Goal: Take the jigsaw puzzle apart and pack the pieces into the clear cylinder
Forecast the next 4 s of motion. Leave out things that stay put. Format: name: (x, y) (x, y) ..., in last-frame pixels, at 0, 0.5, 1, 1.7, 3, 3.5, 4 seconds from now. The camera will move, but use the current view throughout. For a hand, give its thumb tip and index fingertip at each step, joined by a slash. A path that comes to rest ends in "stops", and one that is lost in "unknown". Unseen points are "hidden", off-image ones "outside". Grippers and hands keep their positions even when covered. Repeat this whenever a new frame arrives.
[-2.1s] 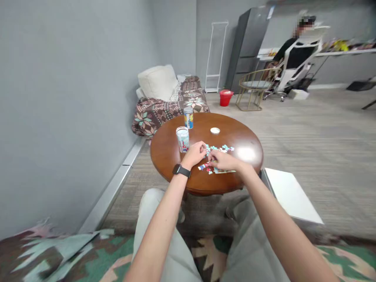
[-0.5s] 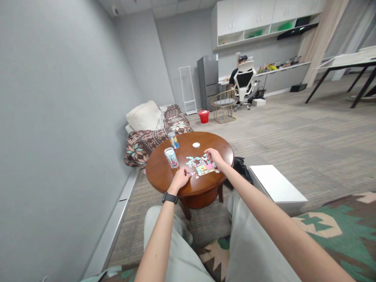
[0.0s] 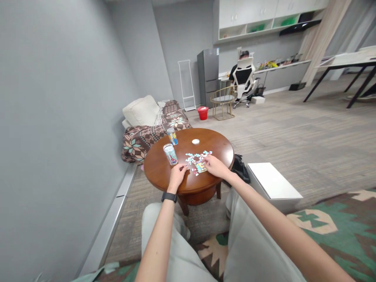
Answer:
left hand: (187, 167)/(188, 168) (185, 167)/(186, 166) (189, 173)/(187, 172) (188, 172)/(190, 171) (197, 169)/(200, 165) (195, 165)/(196, 171) (192, 164)/(192, 172)
right hand: (207, 164)/(202, 164) (220, 169)/(217, 167) (218, 166)/(215, 165) (213, 160)/(210, 156) (206, 156)/(209, 155) (196, 160)/(199, 158) (202, 159)/(201, 160)

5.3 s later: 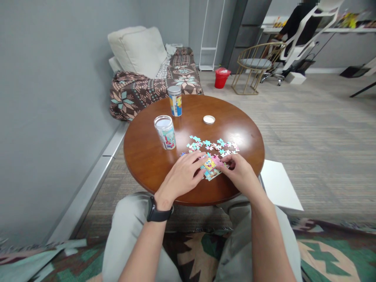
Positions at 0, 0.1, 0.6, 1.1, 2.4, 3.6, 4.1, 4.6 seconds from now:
left hand: (204, 170)/(210, 161) (205, 170)/(210, 165) (202, 166)/(203, 158) (203, 165)/(206, 162) (200, 169)/(202, 162) (193, 161)/(199, 160) (194, 164)/(195, 166) (194, 161)/(200, 159)
right hand: (217, 163)/(222, 163) (217, 163)/(221, 163) (222, 157)/(220, 158) (217, 158)/(218, 157) (215, 157)/(214, 156) (214, 158)/(214, 156) (214, 160)/(217, 159) (213, 158)/(214, 157)

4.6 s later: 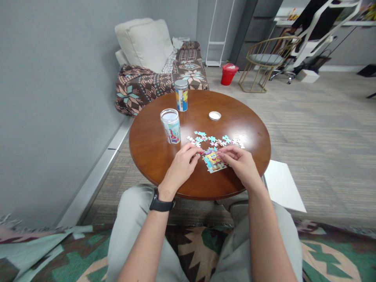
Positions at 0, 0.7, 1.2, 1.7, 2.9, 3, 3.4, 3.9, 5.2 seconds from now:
left hand: (198, 156)/(205, 154) (197, 156)/(200, 158) (201, 156)/(204, 155) (199, 156)/(201, 158) (200, 168)/(207, 164) (201, 166)/(206, 163) (202, 159)/(202, 158) (204, 161)/(201, 161) (198, 152)/(194, 147)

